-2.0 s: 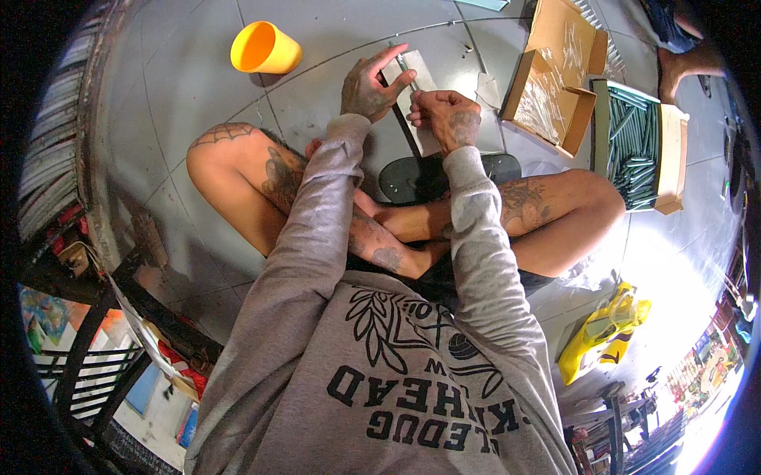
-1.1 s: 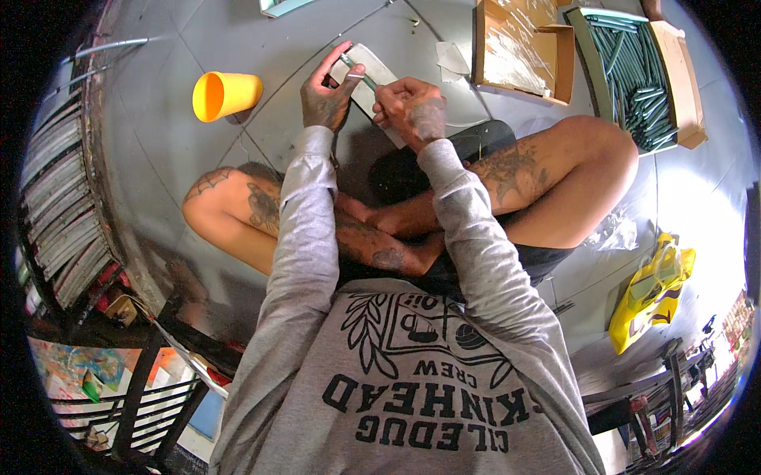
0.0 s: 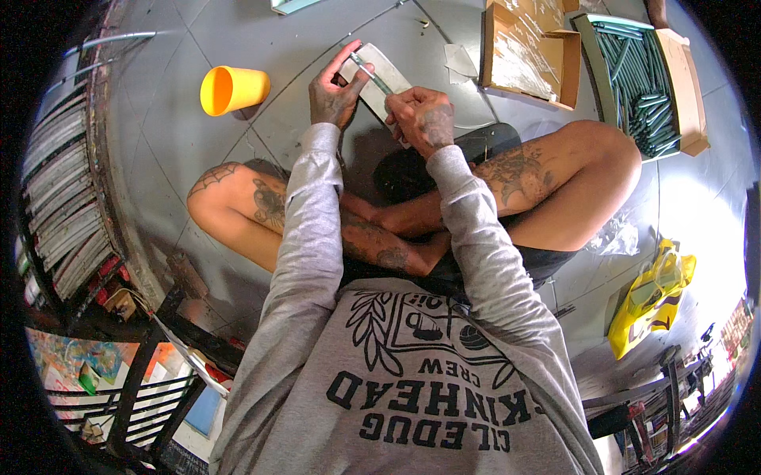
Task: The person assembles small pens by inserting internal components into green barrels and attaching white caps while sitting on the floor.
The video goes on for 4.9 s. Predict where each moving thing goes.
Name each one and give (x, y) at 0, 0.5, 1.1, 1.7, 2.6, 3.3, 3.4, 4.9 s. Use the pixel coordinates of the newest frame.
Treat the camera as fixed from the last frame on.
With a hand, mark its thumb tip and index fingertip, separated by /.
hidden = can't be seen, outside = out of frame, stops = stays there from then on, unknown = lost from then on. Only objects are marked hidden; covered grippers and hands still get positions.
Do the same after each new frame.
right hand: (392, 101)/(392, 109) (394, 102)/(395, 112) (395, 102)/(395, 111) (383, 83)/(382, 67) (378, 79)/(379, 68) (375, 72)/(379, 64) (375, 72)/(378, 64) (398, 101)/(393, 95)

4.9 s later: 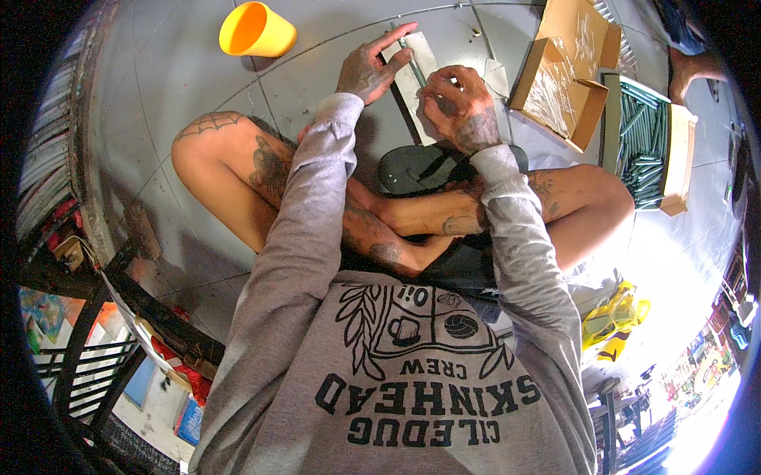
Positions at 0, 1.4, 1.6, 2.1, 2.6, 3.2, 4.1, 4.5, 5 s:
green pen with white lettering: (417, 71) (418, 75) (419, 75) (419, 75) (419, 76) (420, 76) (418, 64) (416, 60) (416, 46)
left hand: (417, 55)/(412, 28) (418, 55)/(413, 25) (418, 55)/(413, 25) (418, 54)/(412, 25) (416, 54)/(413, 23) (417, 52)/(410, 21) (415, 51)/(407, 35) (410, 47)/(405, 39) (402, 11)/(413, 16)
right hand: (428, 97)/(426, 89) (438, 115)/(432, 109) (439, 117)/(433, 111) (440, 121)/(436, 116) (444, 126)/(440, 122) (460, 159)/(461, 145) (418, 73)/(445, 62) (425, 92)/(443, 61) (430, 99)/(457, 61)

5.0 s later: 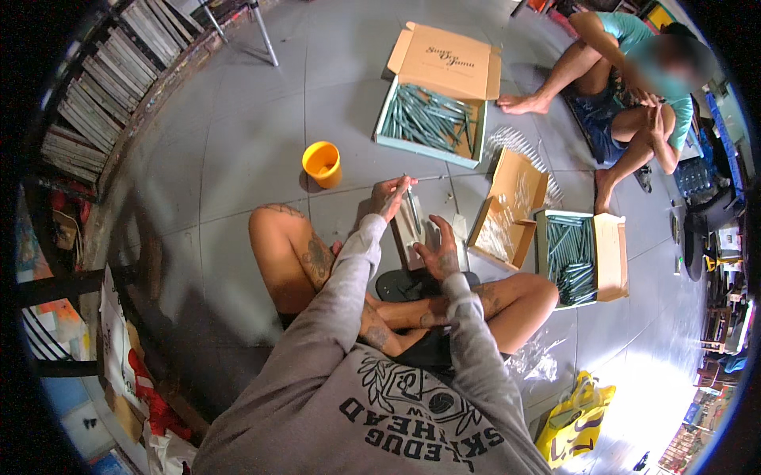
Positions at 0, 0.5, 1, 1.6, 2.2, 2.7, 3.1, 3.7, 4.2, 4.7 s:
green pen with white lettering: (411, 204) (427, 204) (429, 241) (430, 256) (421, 307) (443, 270) (438, 265) (404, 306) (392, 271) (403, 302)
left hand: (408, 180)/(413, 183) (433, 212)/(440, 200) (438, 189)/(439, 236) (392, 237)/(411, 189) (409, 281)/(420, 251) (445, 286)/(454, 264) (407, 221)/(431, 202) (364, 265)/(408, 224) (394, 298)/(410, 246) (396, 274)/(411, 233)
right hand: (416, 240)/(435, 216) (434, 247)/(426, 254) (431, 279)/(431, 267) (434, 313)/(415, 311) (434, 299)/(453, 268) (436, 303)/(456, 272) (415, 315)/(429, 271) (434, 327)/(454, 273) (407, 298)/(422, 271) (435, 289)/(440, 279)

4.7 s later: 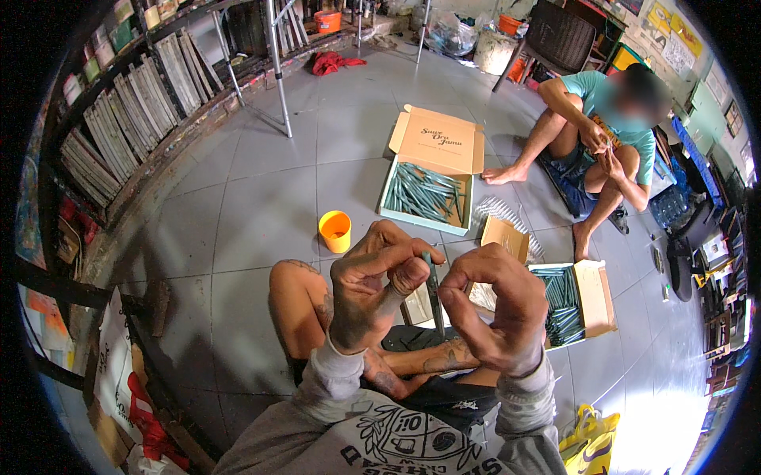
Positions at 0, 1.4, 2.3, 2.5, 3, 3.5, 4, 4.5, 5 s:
green pen with white lettering: (434, 294) (433, 309) (421, 275) (415, 271) (404, 265) (400, 268) (359, 260) (403, 346) (414, 356)
left hand: (431, 274)/(437, 252) (419, 247)/(438, 251) (397, 223)/(418, 219) (389, 217)/(411, 214) (371, 205)/(394, 205) (369, 200)/(389, 194) (332, 208)/(347, 200) (403, 308)/(405, 312) (421, 314)/(421, 318)
right hand: (454, 288)/(457, 277) (437, 296)/(441, 282) (440, 317)/(441, 315) (435, 334)/(438, 332) (433, 361)/(439, 361) (429, 383)/(443, 380) (405, 405)/(418, 404) (440, 361)/(446, 353) (423, 393)/(427, 380)

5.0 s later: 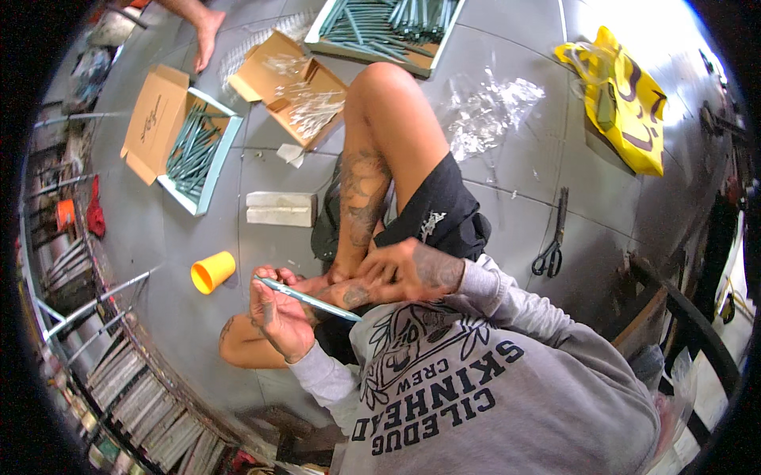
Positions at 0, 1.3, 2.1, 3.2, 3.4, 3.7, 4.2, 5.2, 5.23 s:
green pen with white lettering: (309, 299) (281, 372) (222, 351) (240, 323) (245, 336) (249, 360) (255, 381) stops
thin wooden stick: hidden (352, 186) hidden hidden hidden (493, 350) (301, 406) (308, 402) (308, 403)
left hand: (256, 285)/(268, 275) (230, 358)/(238, 343) (166, 347)/(164, 319) (186, 311)/(190, 283) (190, 318)/(189, 294) (183, 340)/(183, 314) (185, 363)/(189, 334) stops
right hand: (377, 283)/(365, 267) (369, 178)/(360, 170) (349, 174)/(358, 166) (376, 140)/(381, 143) (414, 84)/(409, 90) (551, 265)/(525, 241) (302, 403)/(301, 389) (307, 388)/(295, 396) (307, 389)/(295, 396)

